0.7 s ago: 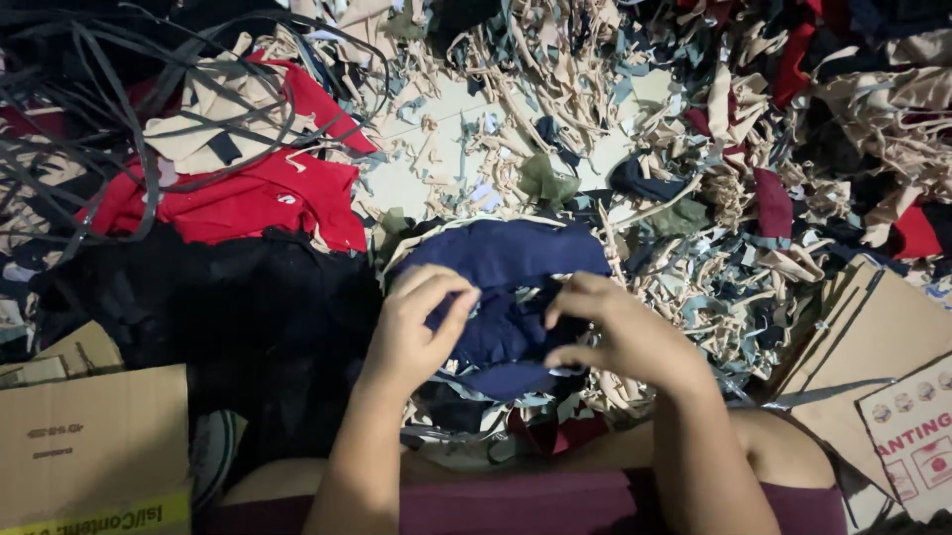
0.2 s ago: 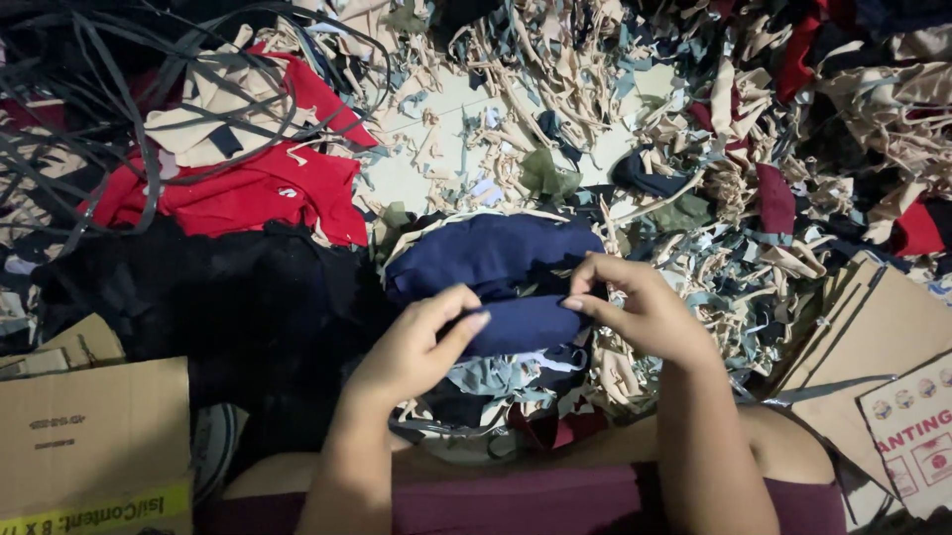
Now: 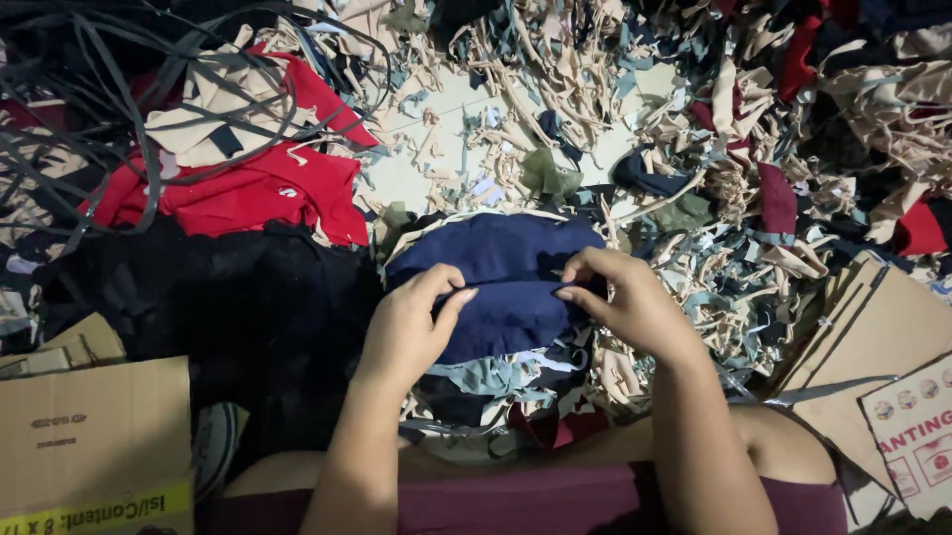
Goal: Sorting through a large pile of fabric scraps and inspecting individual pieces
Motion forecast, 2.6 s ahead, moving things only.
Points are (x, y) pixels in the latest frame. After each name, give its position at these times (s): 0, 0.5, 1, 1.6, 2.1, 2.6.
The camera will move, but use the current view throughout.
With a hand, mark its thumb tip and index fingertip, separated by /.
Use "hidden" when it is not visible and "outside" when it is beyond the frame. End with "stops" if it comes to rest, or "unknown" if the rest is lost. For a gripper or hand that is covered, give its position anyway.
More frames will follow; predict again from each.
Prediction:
navy blue fabric piece: (509, 317) (508, 314) (494, 308) stops
left hand: (471, 297)/(465, 286) (471, 298)/(454, 282) (427, 273)/(434, 264) (500, 288)/(482, 239) (419, 287)/(383, 243) (146, 376)/(142, 362)
right hand: (560, 299)/(562, 282) (556, 293)/(564, 280) (569, 289)/(565, 263) (510, 276)/(526, 219) (507, 272)/(513, 220) (265, 361)/(256, 334)

